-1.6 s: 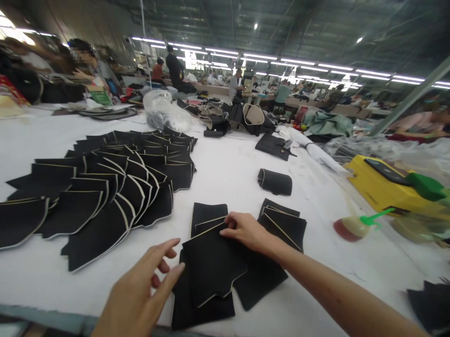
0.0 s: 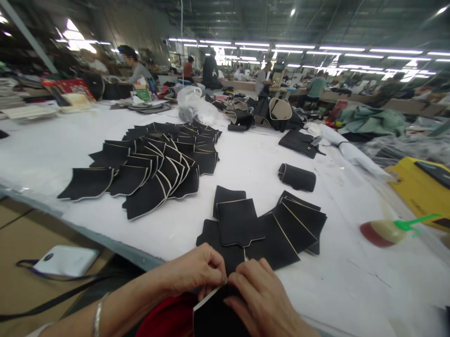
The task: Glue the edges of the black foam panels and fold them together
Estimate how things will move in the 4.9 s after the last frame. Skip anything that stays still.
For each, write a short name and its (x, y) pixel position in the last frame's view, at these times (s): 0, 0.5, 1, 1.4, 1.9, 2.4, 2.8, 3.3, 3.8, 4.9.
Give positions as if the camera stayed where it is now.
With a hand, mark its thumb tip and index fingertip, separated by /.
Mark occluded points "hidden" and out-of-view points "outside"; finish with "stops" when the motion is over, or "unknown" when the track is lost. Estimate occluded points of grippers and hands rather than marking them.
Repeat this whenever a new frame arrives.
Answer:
black foam panel with tab: (217, 316) (214, 317) (213, 328) outside outside outside outside outside outside outside
left hand: (221, 282)/(221, 286) (214, 291)/(220, 292) (215, 292)/(214, 296) (219, 282)/(222, 293) (216, 301)/(221, 310) (220, 305)/(230, 322) (236, 298)/(237, 318) (238, 299)/(244, 318) (243, 300)/(237, 321) (237, 309)/(226, 323)
right hand: (232, 292)/(230, 291) (225, 289)/(228, 294) (222, 296)/(227, 300) outside (239, 302)/(241, 306) (238, 302)/(243, 306) (239, 304)/(246, 306) (246, 313)/(248, 309) (250, 313)/(252, 314) (254, 304)/(263, 327)

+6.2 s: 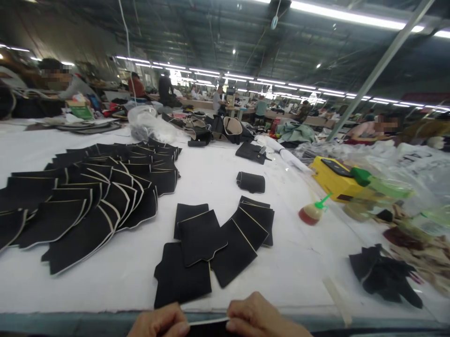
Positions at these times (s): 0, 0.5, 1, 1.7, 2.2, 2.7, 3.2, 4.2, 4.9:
black foam panel with tab: (208, 330) (252, 210) (247, 180) (254, 184) stops
black foam panel with tab: (201, 238) (201, 238) (205, 230) (192, 325) outside outside outside outside outside
right hand: (225, 324)/(239, 331) (265, 191)/(269, 202) (247, 172)/(252, 169) (207, 307)/(202, 294) (203, 312)/(196, 308) (194, 328)/(193, 314) (194, 332)/(199, 323) (196, 318)/(195, 320) (199, 318)/(205, 319)

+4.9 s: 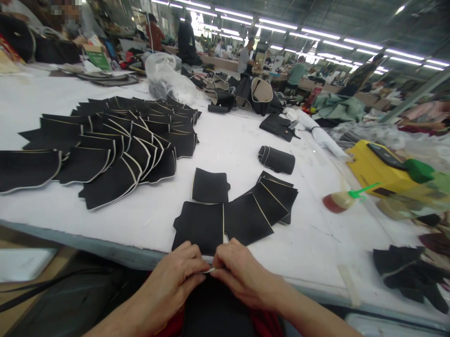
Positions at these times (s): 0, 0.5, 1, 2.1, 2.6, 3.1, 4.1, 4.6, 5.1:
black foam panel with tab: (211, 309) (218, 310) (216, 312) (219, 309) (224, 279) (259, 200) (282, 161) stops
black foam panel with tab: (210, 186) (210, 186) (210, 186) (210, 186) (210, 186) (210, 186) (212, 216) (213, 272) (216, 289)
left hand: (204, 270)/(207, 286) (213, 266)/(216, 286) (224, 272)/(219, 289) (203, 272)/(192, 291) (207, 275)/(196, 290) unknown
right hand: (214, 272)/(221, 274) (226, 280)/(222, 276) (222, 282)/(228, 282) (233, 270)/(247, 285) (242, 278)/(252, 288) (287, 189)/(279, 194) (227, 203)/(227, 194) (236, 277)/(242, 274) (239, 303)/(251, 295)

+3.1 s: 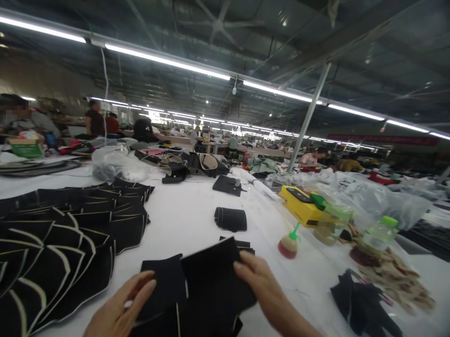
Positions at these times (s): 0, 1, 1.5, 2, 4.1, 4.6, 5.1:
black foam panel with tab: (217, 281) (234, 221) stops
black foam panel with tab: (164, 281) outside outside outside hidden hidden outside
right hand: (232, 263)/(229, 269) (168, 317)/(172, 298) outside outside unknown

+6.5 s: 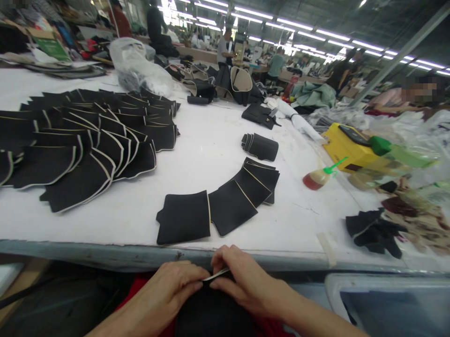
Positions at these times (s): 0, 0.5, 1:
right hand: (215, 286)/(215, 274) (217, 287)/(219, 280) (219, 287)/(223, 284)

